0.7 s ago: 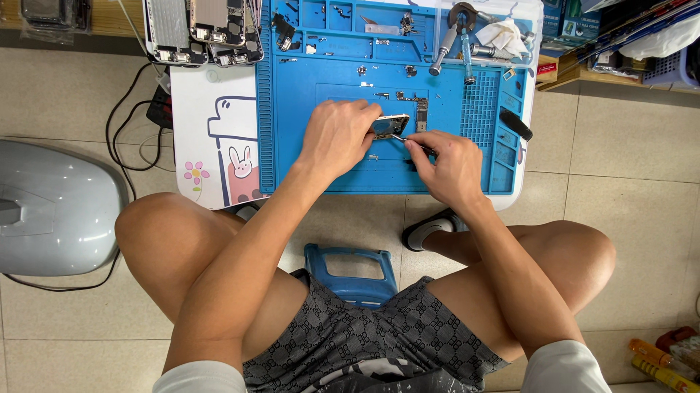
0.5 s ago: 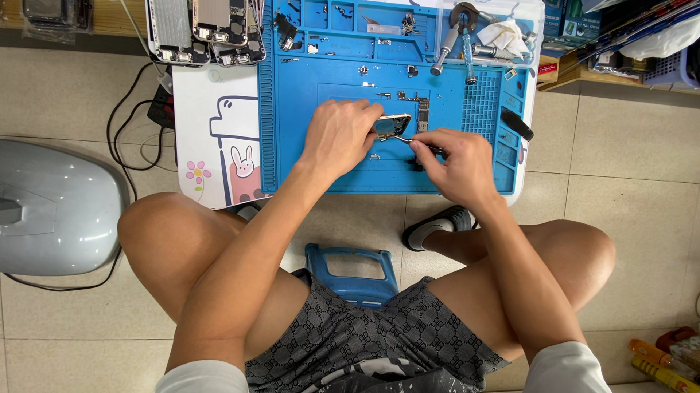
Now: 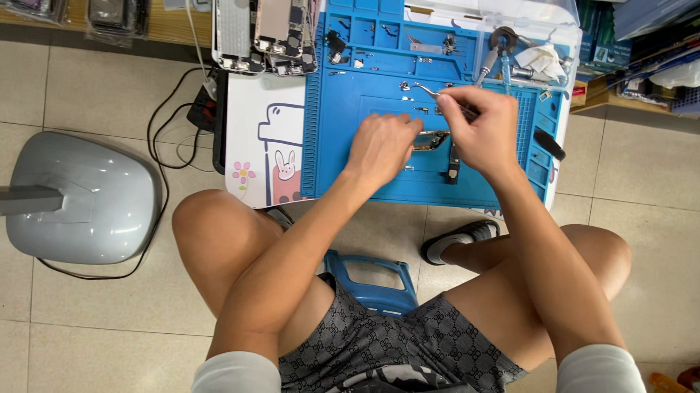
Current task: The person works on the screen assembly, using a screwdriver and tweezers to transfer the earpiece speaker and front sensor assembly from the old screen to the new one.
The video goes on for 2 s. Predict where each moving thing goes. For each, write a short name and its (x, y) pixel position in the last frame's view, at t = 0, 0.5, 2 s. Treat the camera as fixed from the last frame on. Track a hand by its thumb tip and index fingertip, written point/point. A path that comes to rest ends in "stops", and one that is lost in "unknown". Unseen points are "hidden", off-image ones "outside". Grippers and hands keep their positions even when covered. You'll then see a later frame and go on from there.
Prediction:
metal tweezers: (446, 99) (413, 59) (470, 153)
left hand: (405, 144)/(416, 133) (402, 137)/(409, 140) (425, 130)/(426, 101)
right hand: (445, 95)/(432, 95) (411, 54)/(407, 63) (443, 149)/(443, 151)

